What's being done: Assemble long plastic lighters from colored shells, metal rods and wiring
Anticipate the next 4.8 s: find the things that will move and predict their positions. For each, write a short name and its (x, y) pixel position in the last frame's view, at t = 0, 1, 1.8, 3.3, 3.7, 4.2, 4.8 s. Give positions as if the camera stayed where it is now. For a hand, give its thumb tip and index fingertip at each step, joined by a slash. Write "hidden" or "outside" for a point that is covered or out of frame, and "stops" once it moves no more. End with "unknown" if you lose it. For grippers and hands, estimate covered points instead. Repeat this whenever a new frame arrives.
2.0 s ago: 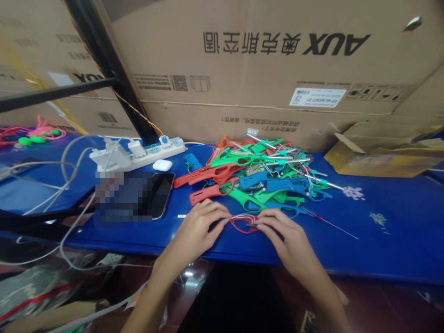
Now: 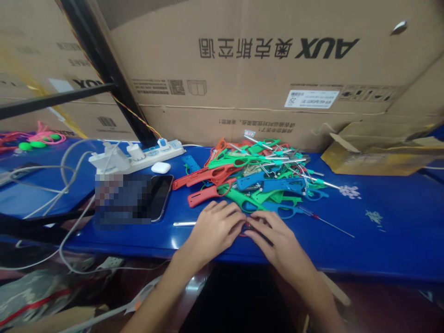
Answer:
left hand: (243, 220)/(244, 222) (243, 220)/(245, 221) (241, 224)/(243, 224) (210, 206)/(215, 205) (225, 223)/(226, 218) (225, 223)/(225, 213) (221, 218)/(221, 213)
right hand: (248, 231)/(243, 224) (248, 232)/(245, 224) (248, 232)/(244, 224) (249, 235)/(247, 228) (250, 234)/(248, 232) (297, 215)/(290, 215) (320, 177)/(315, 175)

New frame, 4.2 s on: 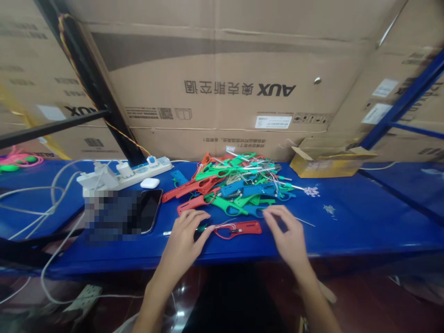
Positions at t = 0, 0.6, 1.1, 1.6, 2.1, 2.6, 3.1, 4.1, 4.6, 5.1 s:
left hand: (212, 226)/(212, 218) (208, 222)/(208, 218) (207, 221)/(208, 218) (207, 221)/(208, 219) (205, 221)/(207, 219) (205, 221)/(207, 218) (221, 243)/(222, 225) (219, 227)/(221, 227) stops
right hand: (268, 211)/(265, 213) (287, 181)/(284, 180) (257, 173)/(255, 172) (238, 161)/(239, 162) (233, 168)/(236, 167) (236, 172)/(238, 178) (226, 236)/(221, 241) (241, 234)/(236, 234) stops

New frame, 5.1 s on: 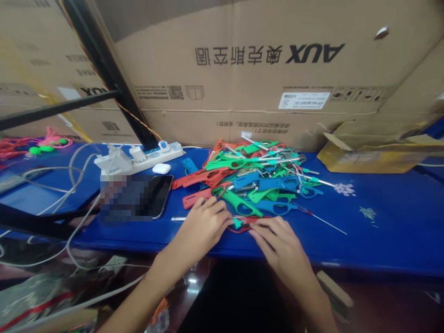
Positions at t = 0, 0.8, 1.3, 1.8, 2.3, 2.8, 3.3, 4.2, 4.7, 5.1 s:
left hand: (232, 219)/(229, 221) (236, 220)/(229, 219) (237, 220)/(230, 221) (237, 220)/(230, 220) (235, 227)/(235, 223) (233, 232)/(230, 215) (233, 222)/(232, 213) (242, 214)/(244, 212) (232, 159)/(239, 158) (230, 151)/(234, 151)
right hand: (254, 233)/(249, 230) (255, 231)/(248, 229) (255, 231)/(247, 228) (255, 230)/(247, 228) (252, 233)/(247, 222) (245, 240)/(240, 225) (253, 238)/(251, 217) (251, 234)/(248, 226) (251, 234)/(248, 228) (267, 235)/(262, 232)

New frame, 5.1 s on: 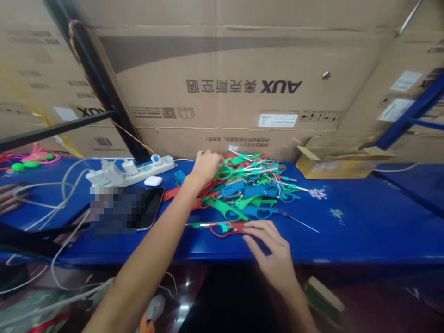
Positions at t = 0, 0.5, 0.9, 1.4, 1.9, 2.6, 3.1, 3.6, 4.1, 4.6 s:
clear lighter fuel tank: hidden (202, 217) (191, 205) (200, 212) (219, 223) (226, 225) stops
left hand: (218, 164)/(222, 164) (205, 226)/(203, 220) (202, 208)/(193, 203) (206, 214)/(198, 210) (221, 223)/(219, 222) (223, 226)/(228, 223) (222, 226)/(226, 225) (224, 230)/(228, 229) (225, 230)/(228, 231) (224, 228)/(227, 225)

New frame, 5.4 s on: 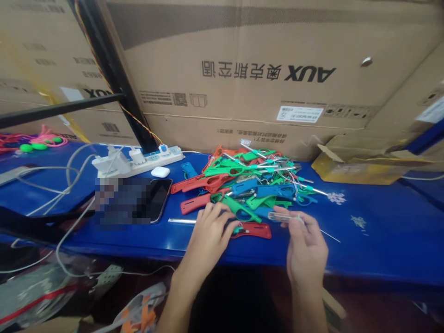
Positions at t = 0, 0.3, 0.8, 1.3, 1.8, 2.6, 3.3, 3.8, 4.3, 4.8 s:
red lighter shell with metal rod and wires: (243, 229) (243, 230) (242, 231) (240, 229) (241, 228) (239, 227) (240, 228) (238, 229) (234, 231) (234, 232)
clear lighter fuel tank: (280, 217) (276, 222) (259, 234) (253, 231) (251, 231) stops
left hand: (238, 221)/(239, 221) (240, 222)/(239, 225) (241, 227)/(245, 228) (240, 231)/(243, 232) (240, 232)/(244, 233) (239, 232)/(243, 235) (240, 230)/(242, 235) (239, 230)/(242, 232) (224, 214)/(226, 212) (222, 212)/(223, 209)
right hand: (288, 217)/(287, 214) (269, 222)/(267, 219) (247, 235)/(248, 230) (245, 234)/(244, 230) (246, 235)/(243, 231) (245, 236)/(241, 233) (247, 235)/(243, 232) (245, 233)/(241, 231) (241, 232)/(241, 227) (242, 231)/(241, 225)

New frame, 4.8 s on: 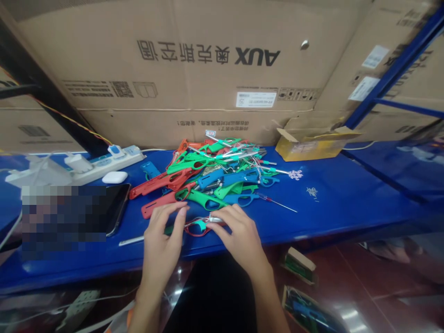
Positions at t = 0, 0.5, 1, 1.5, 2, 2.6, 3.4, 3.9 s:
left hand: (185, 210)/(187, 206) (195, 234)/(193, 221) (197, 236)/(198, 225) stops
right hand: (208, 224)/(207, 218) (213, 218)/(211, 213) (216, 220)/(212, 216) (222, 219)/(212, 216) (223, 218)/(213, 216) (222, 219)/(213, 218) (212, 237)/(208, 219) (208, 241)/(205, 220)

